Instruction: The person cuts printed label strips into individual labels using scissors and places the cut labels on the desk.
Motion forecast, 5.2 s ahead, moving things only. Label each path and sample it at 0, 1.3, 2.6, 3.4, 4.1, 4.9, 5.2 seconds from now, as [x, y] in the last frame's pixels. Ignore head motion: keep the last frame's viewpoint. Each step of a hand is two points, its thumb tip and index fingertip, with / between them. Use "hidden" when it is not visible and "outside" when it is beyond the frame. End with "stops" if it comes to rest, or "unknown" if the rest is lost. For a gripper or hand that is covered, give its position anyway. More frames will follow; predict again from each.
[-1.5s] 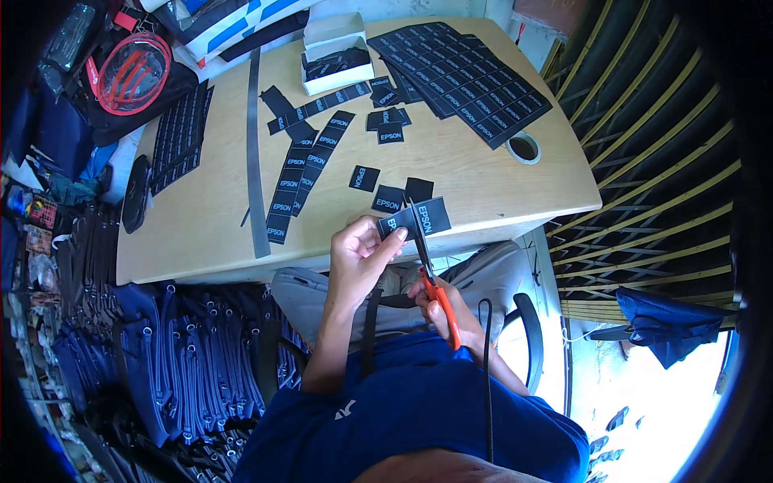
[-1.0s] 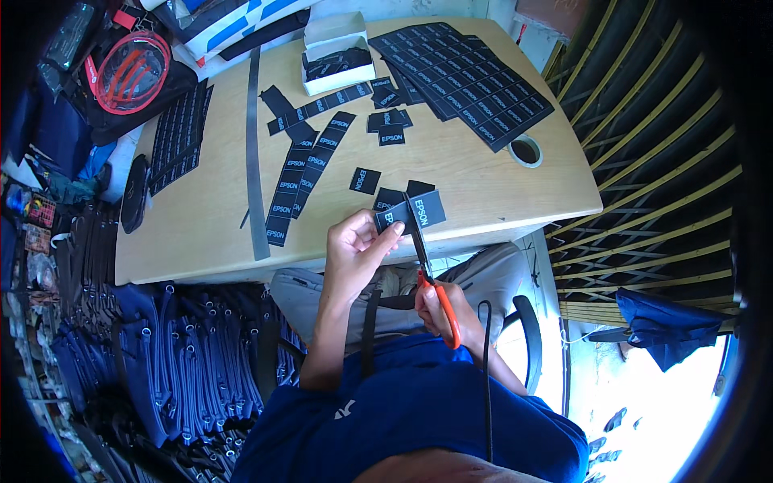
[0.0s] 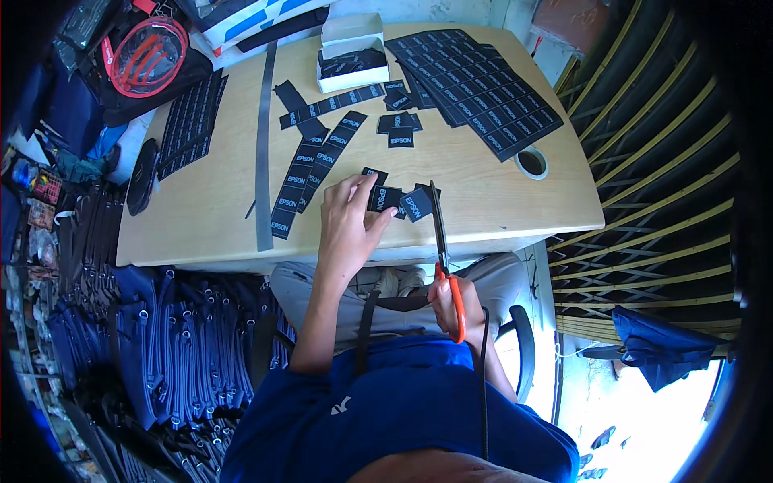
orange-handled scissors: [443, 262] [448, 250] [429, 288] [429, 287] [450, 279] [462, 282] [448, 285]
black Epson label: [385, 199] [416, 267] [394, 229] [395, 228] [380, 179] hidden hidden
left hand: [389, 209]/[374, 178] [410, 287]/[416, 253] [393, 229]/[388, 224] [396, 227]/[389, 222] [395, 202]/[381, 177] [325, 342]/[319, 335] [318, 366]/[310, 360]
right hand: [437, 279]/[432, 302] [413, 282]/[417, 280] [433, 319]/[412, 312] [427, 303]/[428, 328] [450, 297]/[435, 314] [474, 302]/[454, 321] [456, 311]/[444, 324]

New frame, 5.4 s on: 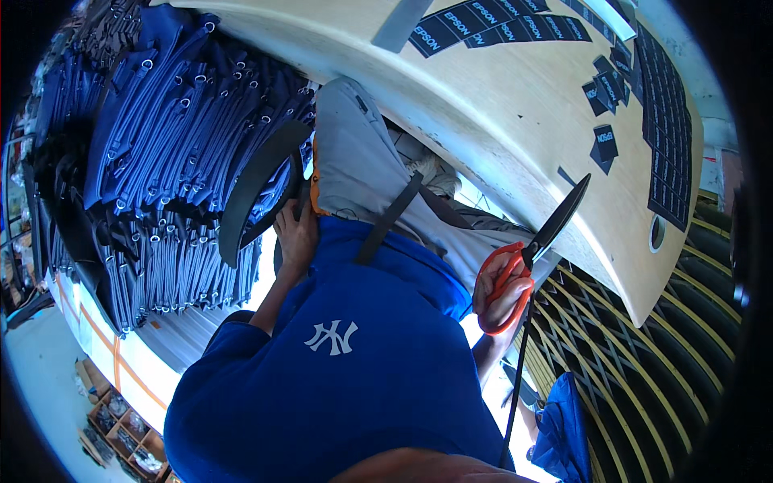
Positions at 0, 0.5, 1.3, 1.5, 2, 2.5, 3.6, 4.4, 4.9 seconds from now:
orange-handled scissors: [529, 254] [530, 254] [530, 269] [531, 273] [532, 280] [547, 282] [516, 241] [516, 230] [495, 234]
left hand: [311, 217]/[309, 204] [312, 220]/[306, 207] [314, 232]/[285, 200] [315, 232]/[288, 198] [316, 218]/[286, 189] [308, 201]/[294, 179] [308, 223]/[286, 194] [318, 216]/[298, 194] [426, 31]/outside
right hand: [530, 287]/[488, 275] [531, 289]/[489, 277] [530, 305]/[487, 289] [532, 307]/[489, 290] [532, 312]/[493, 296] [548, 321]/[503, 299] [539, 283]/[470, 252] [532, 266]/[470, 241] [488, 259]/[461, 237]

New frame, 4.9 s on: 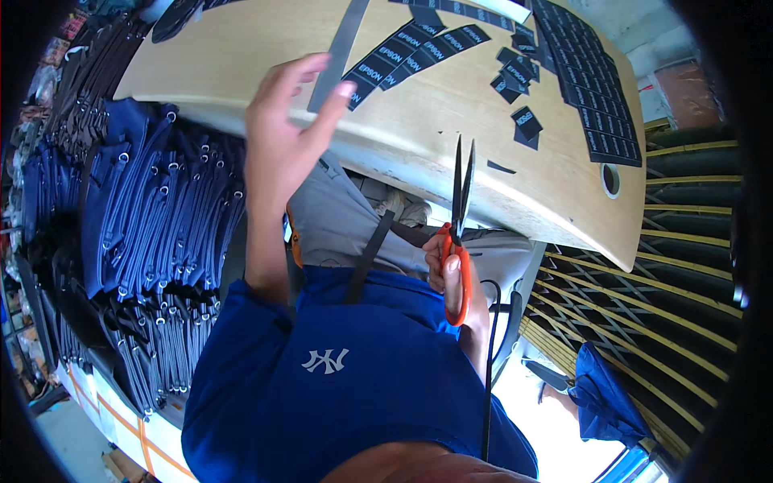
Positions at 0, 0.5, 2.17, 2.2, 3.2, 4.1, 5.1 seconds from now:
orange-handled scissors: [455, 238] [452, 244] [465, 271] [461, 270] [452, 261] [492, 245] [450, 277]
black Epson label strip: [386, 56] [415, 42] [406, 212] [406, 212] [372, 235] [398, 213] [416, 193]
left hand: [348, 92]/[328, 64] [396, 66]/[383, 54] [392, 268]/[396, 269] [393, 268]/[398, 268] [401, 257]/[397, 246] [425, 241]/[424, 230] [465, 215]/[462, 207]
right hand: [453, 258]/[430, 251] [438, 258]/[426, 260] [420, 276]/[425, 269] [416, 277]/[422, 270] [413, 287]/[424, 271] [452, 253]/[468, 237] [437, 310]/[426, 280]

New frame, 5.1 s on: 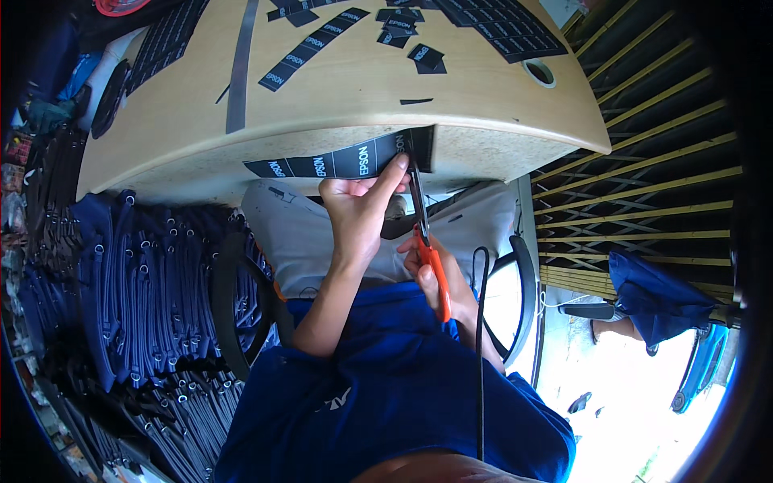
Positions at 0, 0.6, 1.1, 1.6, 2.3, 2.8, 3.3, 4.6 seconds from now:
orange-handled scissors: [424, 235] [431, 211] [430, 197] [429, 154] [464, 136] [457, 146] [472, 156] [416, 215]
black Epson label strip: [344, 162] [356, 146] [361, 128] [339, 79] [360, 115] [343, 152] [345, 149] [365, 158]
black Epson label: [422, 147] [436, 131] [446, 121] [425, 92] [396, 55] stops
left hand: [402, 160]/[397, 156] [412, 144]/[404, 134] [416, 128]/[410, 123] [411, 83]/[405, 79] [415, 135]/[408, 125] [384, 162]/[380, 146] [370, 156]/[365, 146] [392, 162]/[387, 155]
right hand: [421, 271]/[406, 252] [439, 239]/[406, 232] [428, 207]/[406, 227] [428, 165]/[417, 205] [440, 162]/[427, 168] [417, 174]/[425, 173] [467, 196]/[438, 193] [416, 253]/[395, 239]

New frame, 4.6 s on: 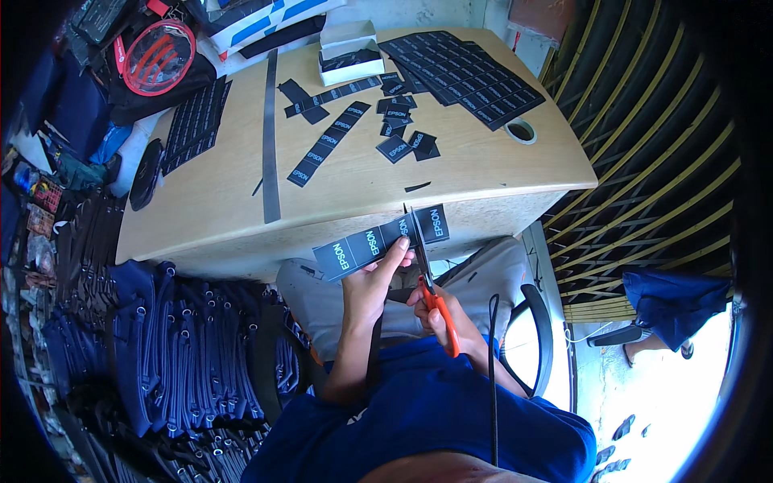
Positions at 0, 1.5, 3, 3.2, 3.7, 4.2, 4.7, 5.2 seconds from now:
orange-handled scissors: [428, 283] [412, 218] [439, 222] [457, 215] [450, 214] [457, 203] [471, 207] [472, 209]
black Epson label strip: [380, 240] [346, 168] [415, 164] [397, 184] [299, 123] [287, 134] stops
black Epson label: hidden [212, 221] [212, 221] [212, 221] [212, 221] [210, 223] [158, 235] [175, 220]
black Epson label: hidden hidden [148, 249] [148, 249] [148, 249] [148, 249] [155, 241] [173, 224]
left hand: [403, 241]/[398, 236] [384, 166]/[378, 163] [416, 163]/[421, 141] [396, 166]/[397, 136] [290, 152]/[268, 133] [225, 218]/[220, 210] [162, 235]/[160, 235] [177, 223]/[176, 215]
right hand: [429, 314]/[414, 304] [412, 225]/[414, 264] [452, 234]/[423, 259] [466, 231]/[437, 248] [455, 228]/[434, 243] [467, 213]/[439, 232] [479, 217]/[452, 233] [478, 219]/[456, 234]

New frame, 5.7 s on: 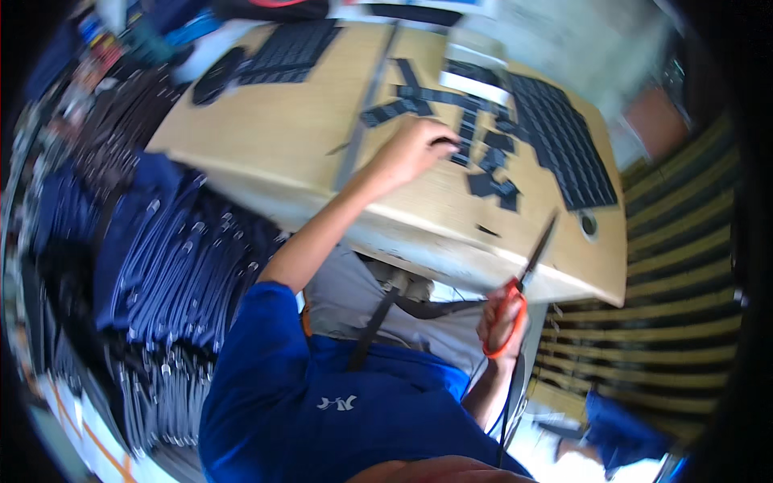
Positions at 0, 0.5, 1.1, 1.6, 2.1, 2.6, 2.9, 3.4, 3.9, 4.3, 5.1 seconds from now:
orange-handled scissors: [519, 285] [519, 290] [518, 289] [518, 288] [513, 290] [513, 288] [513, 287] [523, 296] [527, 300] [521, 296] [527, 303]
black Epson label: [444, 144] [470, 159] [470, 159] hidden hidden hidden hidden hidden hidden hidden hidden
pile of cut black labels: [495, 155] [495, 155] [495, 155] [505, 175] [502, 187] [511, 194] [514, 190] [506, 44] [483, 72] stops
black Epson label: hidden hidden hidden hidden hidden hidden [527, 206] [527, 206] [527, 206] [525, 223] [529, 89]
left hand: [451, 149]/[453, 140] [476, 151]/[489, 139] [519, 156]/[509, 110] [505, 193]/[497, 148] [490, 223]/[502, 152] [505, 207]/[512, 186] [508, 191]/[510, 185] [501, 46]/[493, 41] [488, 58]/[480, 45] [493, 231]/[498, 203] [519, 97]/[508, 99]

